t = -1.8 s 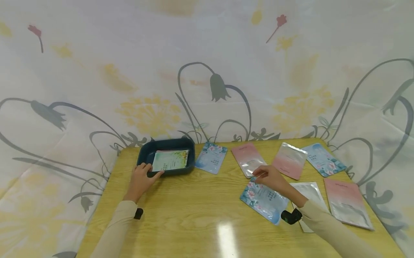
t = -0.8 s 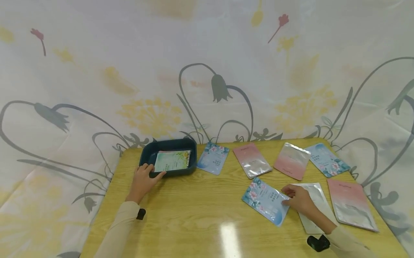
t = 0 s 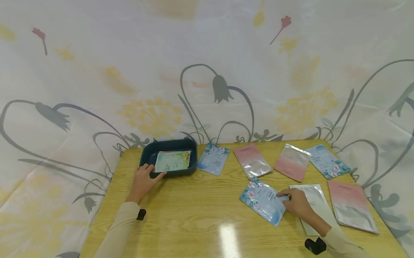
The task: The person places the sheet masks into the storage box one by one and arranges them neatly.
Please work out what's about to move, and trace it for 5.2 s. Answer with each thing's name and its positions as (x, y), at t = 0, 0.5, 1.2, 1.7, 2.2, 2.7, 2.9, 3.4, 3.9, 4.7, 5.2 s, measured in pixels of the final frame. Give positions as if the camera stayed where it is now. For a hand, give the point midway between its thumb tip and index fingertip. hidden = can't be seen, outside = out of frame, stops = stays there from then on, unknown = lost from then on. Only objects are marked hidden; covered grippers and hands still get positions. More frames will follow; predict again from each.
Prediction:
blue floral sheet mask: (264, 201) (263, 198) (248, 184) (233, 175) (220, 166) (210, 163) (207, 162) (198, 160) (188, 159) (178, 155) (172, 158)
right hand: (282, 198) (282, 192) (268, 179) (252, 166) (239, 157) (228, 154) (225, 154) (215, 152) (203, 149) (191, 144) (188, 147)

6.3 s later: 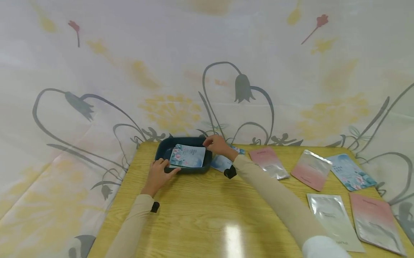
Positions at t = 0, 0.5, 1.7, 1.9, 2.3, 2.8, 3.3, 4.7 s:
silver-white sheet mask: (334, 221) (334, 221) (334, 221) (334, 221) (334, 221) (334, 221) (334, 221) (325, 234)
right hand: (208, 146) (226, 152) (287, 180) (297, 182) (313, 183) (322, 187) (328, 196) (322, 206)

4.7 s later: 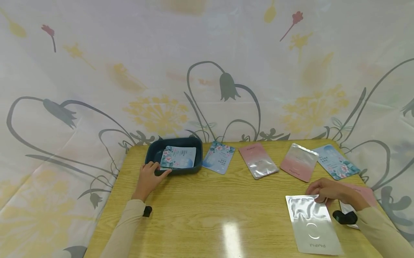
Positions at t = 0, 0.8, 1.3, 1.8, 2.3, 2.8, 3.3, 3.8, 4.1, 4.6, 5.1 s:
silver-white sheet mask: (313, 224) (282, 206) (267, 197) (256, 188) (244, 176) (234, 171) (224, 165) (212, 153) (202, 148) (181, 151) (174, 155)
right hand: (311, 197) (296, 188) (283, 180) (275, 175) (262, 169) (251, 162) (237, 153) (225, 141) (214, 136) (193, 138) (187, 148)

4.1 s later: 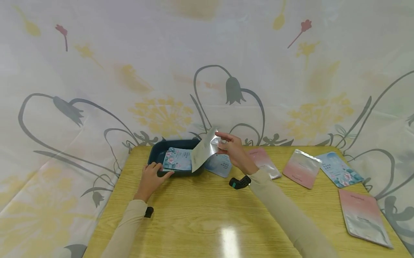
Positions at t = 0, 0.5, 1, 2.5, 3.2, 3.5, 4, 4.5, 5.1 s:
silver-white sheet mask: (206, 150) (185, 152) (178, 156) (183, 159) stops
right hand: (218, 139) (197, 140) (190, 150) (200, 156) (221, 151) (227, 150) (229, 152) (233, 156) (234, 156)

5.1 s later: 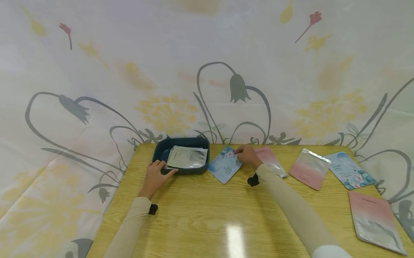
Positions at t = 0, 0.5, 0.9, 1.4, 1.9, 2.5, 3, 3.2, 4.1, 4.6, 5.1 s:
blue floral sheet mask: (226, 165) (228, 169) (230, 175) (234, 177) (234, 164) (228, 160) (220, 155) (216, 153) (200, 149) (192, 149) (188, 153)
right hand: (239, 154) (243, 159) (244, 165) (248, 167) (251, 160) (247, 156) (238, 153) (234, 150) (216, 147) (207, 147) (201, 151)

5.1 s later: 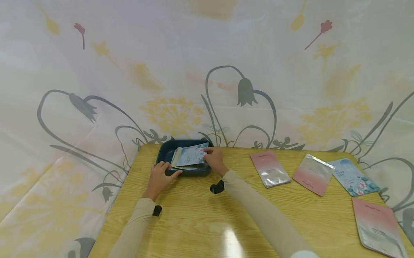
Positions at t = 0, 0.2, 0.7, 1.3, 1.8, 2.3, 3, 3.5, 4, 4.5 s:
right hand: (206, 153) (205, 155) (207, 160) (207, 158) (226, 159) (246, 159) (266, 162) (280, 167) (285, 176) (286, 177)

